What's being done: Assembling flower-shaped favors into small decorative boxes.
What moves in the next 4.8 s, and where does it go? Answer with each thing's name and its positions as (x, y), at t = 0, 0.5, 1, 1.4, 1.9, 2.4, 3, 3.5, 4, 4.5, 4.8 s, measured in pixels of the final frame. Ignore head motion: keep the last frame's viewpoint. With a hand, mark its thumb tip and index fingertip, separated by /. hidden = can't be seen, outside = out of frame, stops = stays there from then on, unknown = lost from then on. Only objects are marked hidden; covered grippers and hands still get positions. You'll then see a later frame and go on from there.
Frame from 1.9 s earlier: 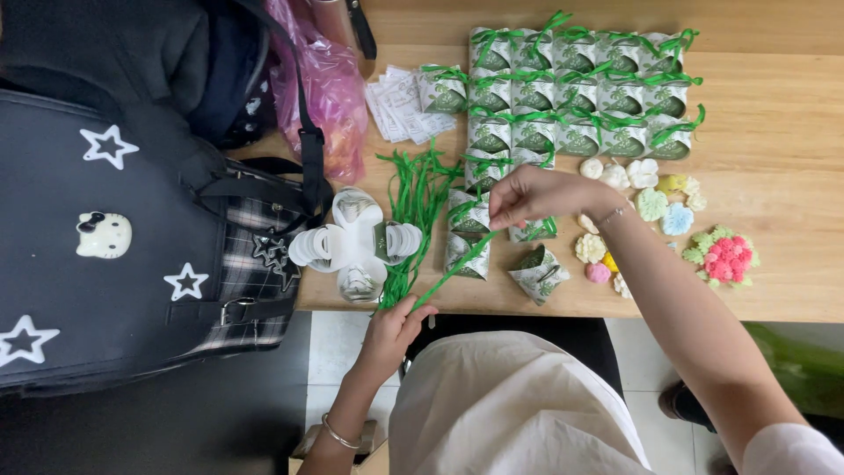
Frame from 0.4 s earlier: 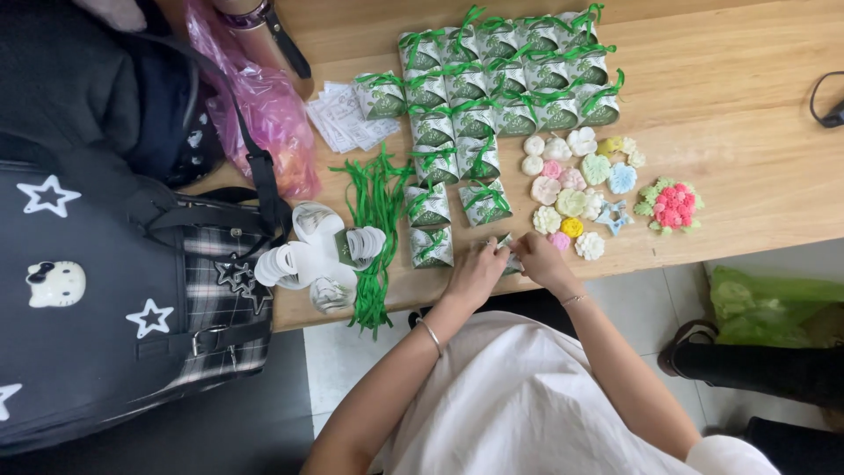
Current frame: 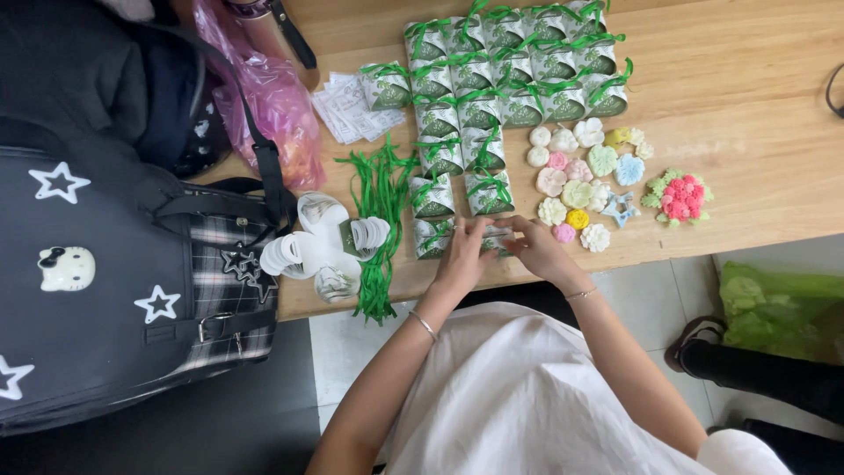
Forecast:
white printed sachet: hidden hidden hidden hidden (490, 229) (493, 233) (497, 213) (478, 203) (489, 205) (405, 199) (407, 210)
small cream flower favor: hidden hidden hidden hidden hidden hidden hidden hidden (484, 226) (515, 184) (504, 163)
left hand: (494, 255)/(492, 224) (490, 254)/(482, 226) (491, 254)/(476, 231) (489, 257)/(491, 232) (489, 267)/(476, 219) (508, 253)/(482, 210) (506, 228)/(500, 207) (481, 206)/(457, 190) (483, 198)/(468, 176) (394, 193)/(378, 183) (396, 203)/(382, 196)
right hand: (513, 245)/(496, 230) (491, 253)/(496, 218) (491, 249)/(514, 216) (504, 239)/(515, 229) (557, 231)/(555, 227) (504, 243)/(518, 243) (516, 221)/(514, 213) (524, 210)/(518, 207) (513, 221)/(497, 203) (536, 183)/(521, 174) (523, 170)/(514, 147)

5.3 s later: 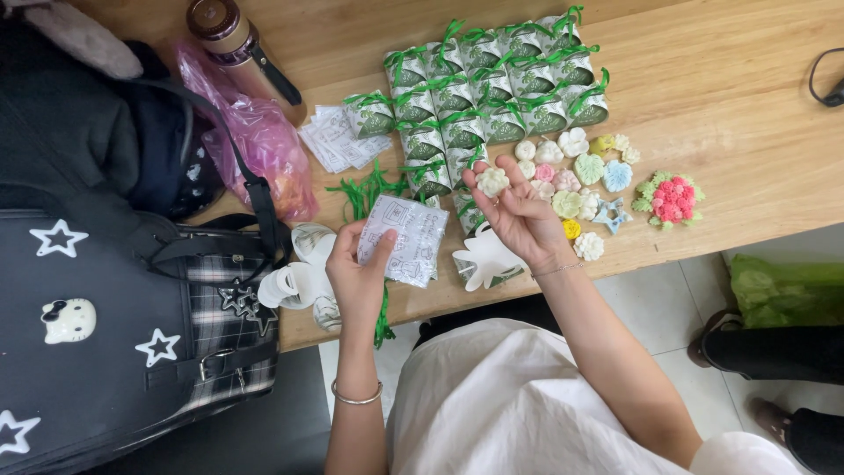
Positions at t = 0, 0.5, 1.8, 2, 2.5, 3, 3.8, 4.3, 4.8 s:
white printed sachet: (402, 240) (411, 245) (416, 246) (416, 247) (417, 245) (421, 244) (445, 231) (483, 213) (448, 292)
small cream flower favor: (492, 182) (501, 184) (495, 182) (502, 178) (511, 186) (544, 176) (661, 174) (643, 175) (643, 175)
left hand: (390, 233)/(378, 224) (399, 236)/(388, 227) (405, 238)/(395, 230) (406, 239)/(395, 230) (408, 239)/(398, 230) (414, 236)/(403, 227) (435, 239)/(437, 210) (481, 235)/(455, 188) (456, 258)/(435, 245)
right hand: (508, 193)/(502, 163) (521, 179)/(504, 176) (506, 197)/(498, 160) (508, 196)/(496, 161) (540, 172)/(508, 178) (569, 171)/(553, 166) (662, 178)/(667, 172) (548, 196)/(537, 186) (454, 272)/(452, 265)

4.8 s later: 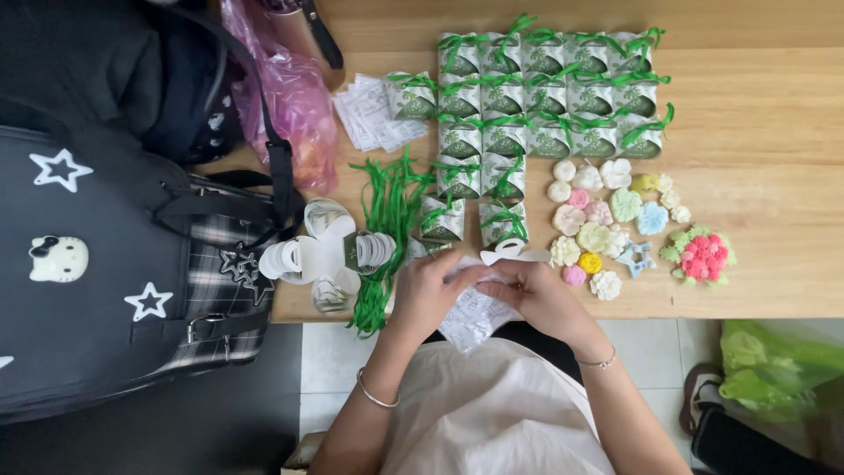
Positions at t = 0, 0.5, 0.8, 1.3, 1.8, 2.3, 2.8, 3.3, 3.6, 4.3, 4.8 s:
green and white paper favor box: (512, 257) (512, 257) (512, 257) (512, 257) (512, 257) (524, 289) (355, 245) (320, 266) (323, 272) (338, 267) (342, 266)
white printed sachet: (472, 309) (416, 183) (390, 128) (399, 138) (389, 132) (389, 132) hidden hidden hidden hidden hidden
green and white paper favor box: (410, 96) (410, 96) (425, 107) (406, 86) (415, 116) stops
left hand: (489, 277)/(469, 258) (417, 200)/(417, 175) (397, 152)/(376, 119) (403, 156)/(382, 129) (428, 183)/(412, 158) (489, 311)/(491, 309) (346, 341)/(357, 325) (312, 313)/(310, 310) (323, 305)/(317, 296) (355, 278)/(321, 265) (391, 271)/(386, 252)
right hand: (484, 292)/(481, 282) (462, 132)/(461, 131) (431, 106)/(420, 105) (427, 89)/(408, 74) (486, 162)/(483, 130) (535, 344)/(521, 309) (411, 291)/(375, 273) (370, 279)/(352, 276) (380, 282)/(362, 279) (378, 273)/(357, 257) (538, 233)/(541, 208)

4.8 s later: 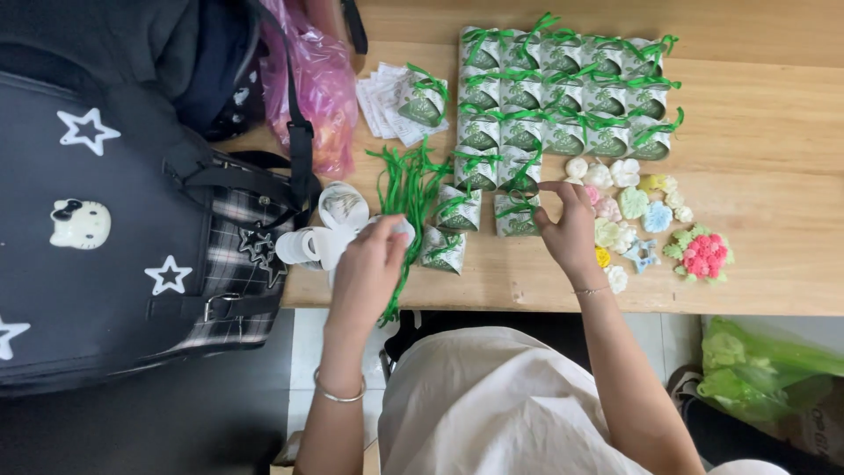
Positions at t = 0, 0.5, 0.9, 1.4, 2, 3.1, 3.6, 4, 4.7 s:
green and white paper favor box: (517, 215) (519, 221) (525, 224) (515, 225) (519, 221) (531, 229) (503, 240) (503, 240) (509, 233)
green ribbon: (520, 207) (523, 213) (527, 216) (520, 210) (526, 200) (688, 208) (442, 258) (389, 219) hidden
left hand: (401, 235)/(395, 216) (510, 222)/(509, 206) (524, 223)/(520, 220) (515, 181)/(514, 182) (514, 228)/(506, 191) (549, 254)/(525, 199) (428, 285)/(434, 283) (389, 292)/(379, 272) (511, 247)/(500, 238)
right hand: (541, 210)/(545, 184) (529, 234)/(528, 204) (529, 235)/(526, 205) (524, 239)/(520, 209) (529, 222)/(561, 203) (732, 191)/(723, 201) (466, 240)/(466, 238) (405, 177)/(402, 164) (522, 231)/(522, 225)

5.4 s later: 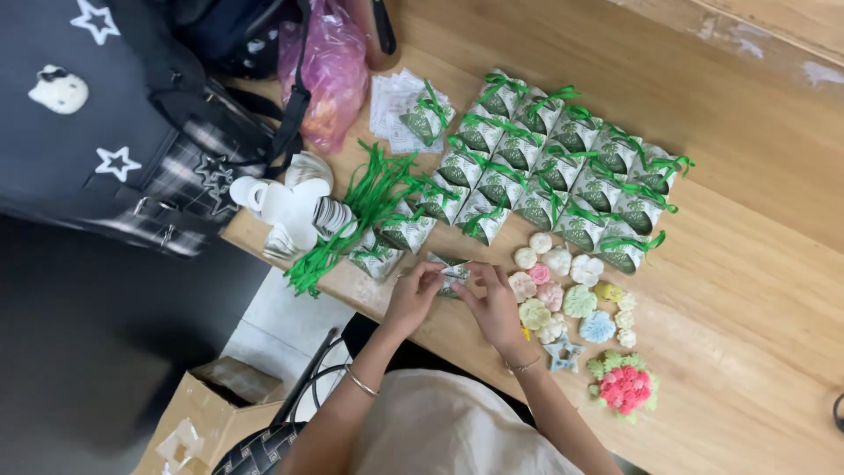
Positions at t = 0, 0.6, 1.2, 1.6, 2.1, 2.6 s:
black patterned chair: (261, 454) outside outside stops
left hand: (441, 278)/(442, 269) (354, 436)/(333, 426) outside outside outside outside
right hand: (453, 287)/(467, 266) (433, 345)/(425, 336) (331, 470)/(322, 471) outside outside outside

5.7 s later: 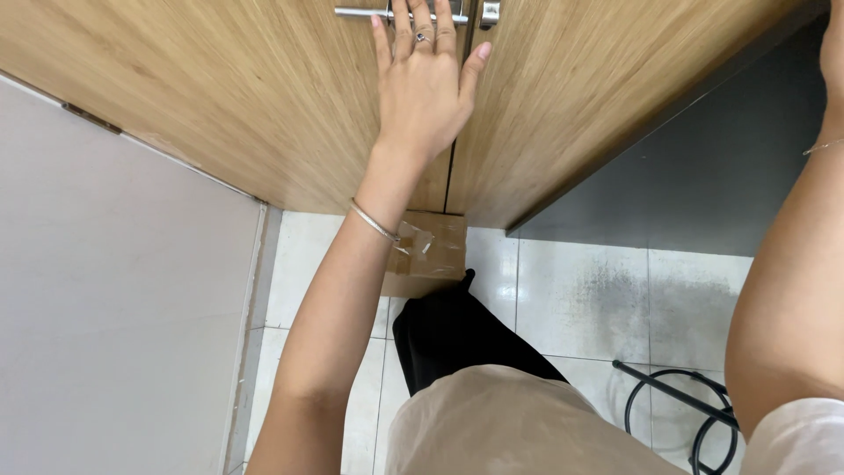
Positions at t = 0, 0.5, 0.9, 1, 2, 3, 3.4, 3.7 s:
wooden door with metal latch: (297, 92) (325, 92) (341, 75) (341, 75) hidden hidden hidden hidden
left hand: (481, 45)/outside (482, 41)/(453, 11) (476, 47)/(461, 19) (493, 76)/(485, 42) outside outside outside outside

